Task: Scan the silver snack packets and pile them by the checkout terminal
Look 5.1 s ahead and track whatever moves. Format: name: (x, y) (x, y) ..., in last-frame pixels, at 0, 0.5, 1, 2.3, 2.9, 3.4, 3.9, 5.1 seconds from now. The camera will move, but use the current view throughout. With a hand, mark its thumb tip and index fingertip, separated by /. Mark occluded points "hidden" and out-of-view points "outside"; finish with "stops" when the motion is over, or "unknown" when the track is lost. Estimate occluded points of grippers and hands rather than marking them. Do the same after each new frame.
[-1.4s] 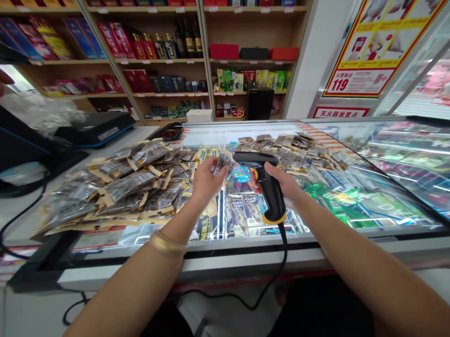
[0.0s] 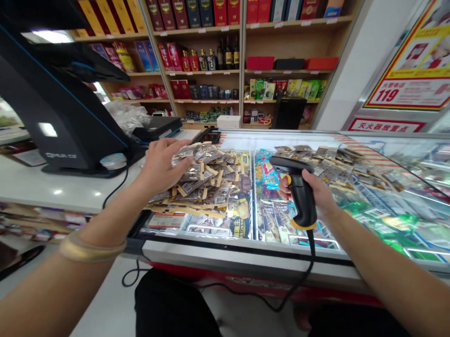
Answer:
black and yellow barcode scanner: (300, 190) (376, 187) (385, 189) (316, 193) (315, 190) (286, 194) (310, 184) (377, 178)
silver snack packet: hidden (318, 168) (327, 166) (268, 175) (228, 151) (164, 171) hidden hidden
left hand: (193, 159)/(193, 144) (295, 170)/(295, 164) (325, 174)/(311, 166) (267, 182)/(263, 180) (226, 160)/(219, 145) (164, 163)/(158, 160) (183, 141)/(183, 131) unknown
right hand: (302, 168)/(289, 185) (383, 168)/(360, 183) (394, 169)/(368, 184) (312, 172)/(301, 189) (316, 169)/(301, 186) (285, 174)/(274, 189) (313, 163)/(299, 180) (387, 159)/(360, 173)

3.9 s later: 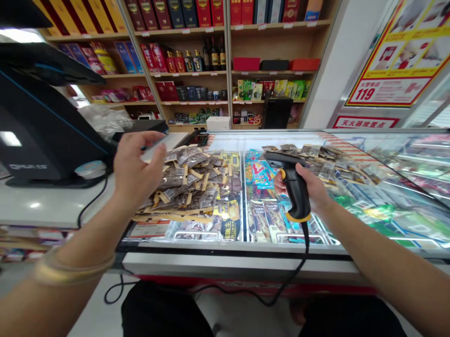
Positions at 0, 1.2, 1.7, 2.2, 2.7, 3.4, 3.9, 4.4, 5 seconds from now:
black and yellow barcode scanner: (294, 183) (355, 174) (351, 178) (346, 184) (319, 203) (326, 197) (268, 197) (275, 197) (345, 204)
silver snack packet: hidden hidden (272, 169) (257, 185) (258, 176) (257, 170) (144, 156) (144, 169) hidden
right hand: (295, 163)/(283, 180) (363, 156)/(340, 170) (358, 160)/(337, 174) (350, 164)/(333, 179) (315, 184)/(302, 200) (325, 180)/(309, 197) (265, 177)/(255, 196) (274, 178)/(262, 196) (347, 185)/(330, 198)

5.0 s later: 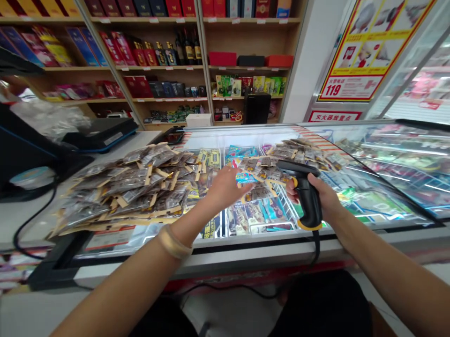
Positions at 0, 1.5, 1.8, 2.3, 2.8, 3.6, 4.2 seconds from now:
black and yellow barcode scanner: (307, 192) (303, 195) (297, 191) (236, 192) (232, 197) (296, 180) (291, 186)
silver snack packet: (257, 191) (251, 176) (241, 161) (132, 156) (133, 164) hidden hidden
silver snack packet: hidden hidden hidden hidden hidden (246, 165) (236, 166)
left hand: (253, 186)/(244, 176) (245, 186)/(241, 183) (230, 167)/(228, 164) (114, 155)/(117, 151) (129, 160)/(126, 156) (251, 166)/(234, 165) (237, 176)/(236, 169)
right hand: (307, 174)/(295, 187) (304, 180)/(291, 194) (300, 174)/(285, 188) (232, 173)/(225, 192) (227, 177)/(220, 194) (297, 160)/(287, 176) (291, 167)/(280, 183)

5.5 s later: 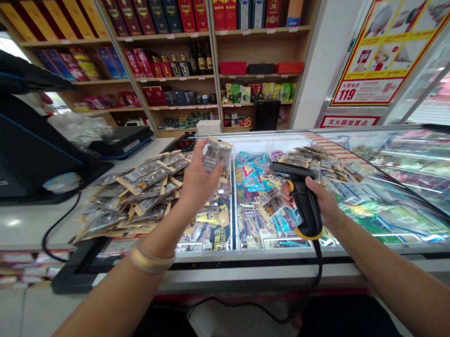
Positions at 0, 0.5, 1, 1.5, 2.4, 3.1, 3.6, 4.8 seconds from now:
black and yellow barcode scanner: (304, 197) (236, 209) (249, 203) (327, 202) (319, 205) (302, 200) (229, 201) (335, 189)
silver snack packet: (216, 154) (135, 168) hidden hidden hidden hidden hidden hidden
silver snack packet: (271, 202) (273, 201) (275, 199) (277, 198) (271, 185) (235, 161) (143, 168) hidden
left hand: (221, 165)/(209, 141) (138, 168)/(127, 165) (152, 155)/(154, 151) (275, 200)/(261, 191) (266, 192)/(263, 185) (234, 171)/(228, 155) (148, 167)/(142, 162) (278, 173)/(261, 172)
right hand: (306, 177)/(291, 193) (232, 187)/(226, 205) (246, 183)/(236, 201) (328, 181)/(313, 195) (316, 186)/(306, 203) (301, 180)/(287, 198) (224, 179)/(217, 199) (335, 169)/(320, 184)

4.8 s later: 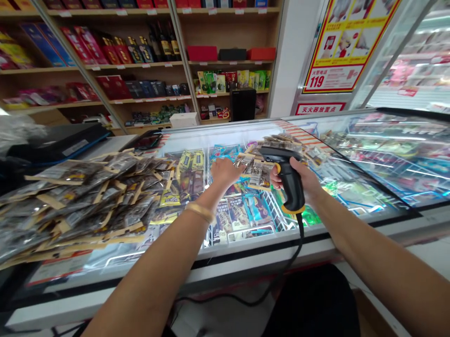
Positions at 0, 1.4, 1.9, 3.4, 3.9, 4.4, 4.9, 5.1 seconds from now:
black and yellow barcode scanner: (290, 178) (272, 197) (274, 197) (256, 191) (297, 190) (275, 200) (265, 206) (266, 205)
silver snack packet: (243, 164) (226, 166) (211, 167) hidden (177, 200) stops
silver snack packet: hidden hidden hidden hidden (258, 168) (227, 183) stops
left hand: (245, 165)/(231, 166) (219, 168)/(218, 169) (203, 167)/(203, 156) (217, 181)/(216, 176) (268, 175)/(249, 174) (231, 191)/(227, 183) (229, 194)/(226, 181) (228, 195)/(223, 177)
right hand: (288, 158)/(278, 174) (263, 177)/(259, 195) (267, 178)/(261, 193) (254, 168)/(244, 187) (298, 169)/(286, 184) (274, 177)/(262, 195) (260, 184)/(252, 202) (263, 185)/(257, 203)

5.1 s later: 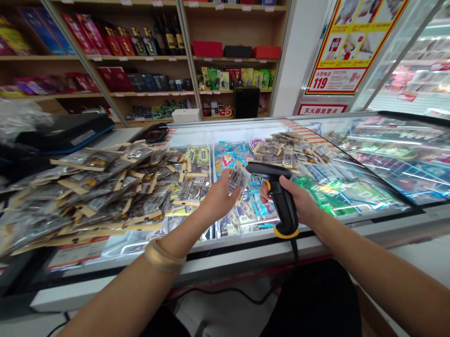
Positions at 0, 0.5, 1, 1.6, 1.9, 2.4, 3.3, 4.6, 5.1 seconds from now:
black and yellow barcode scanner: (282, 196) (244, 191) (244, 196) (263, 185) (307, 181) (309, 184) (298, 193) (247, 194) (311, 172)
silver snack packet: (238, 178) (177, 175) (197, 184) hidden hidden hidden hidden hidden hidden
silver snack packet: hidden hidden hidden hidden (262, 158) (253, 162) (252, 176) (195, 179) hidden
left hand: (240, 188)/(234, 171) (186, 189)/(182, 174) (204, 195)/(188, 176) (218, 182)/(209, 163) (260, 161)/(247, 161) (256, 173)/(247, 169) (247, 183)/(243, 184) (202, 189)/(197, 172) (254, 158)/(257, 146)
right hand: (281, 176)/(272, 194) (240, 171)/(236, 191) (239, 174)/(233, 192) (262, 163)/(249, 182) (310, 160)/(297, 175) (312, 164)/(296, 181) (296, 172)/(285, 191) (242, 173)/(235, 193) (314, 152)/(297, 168)

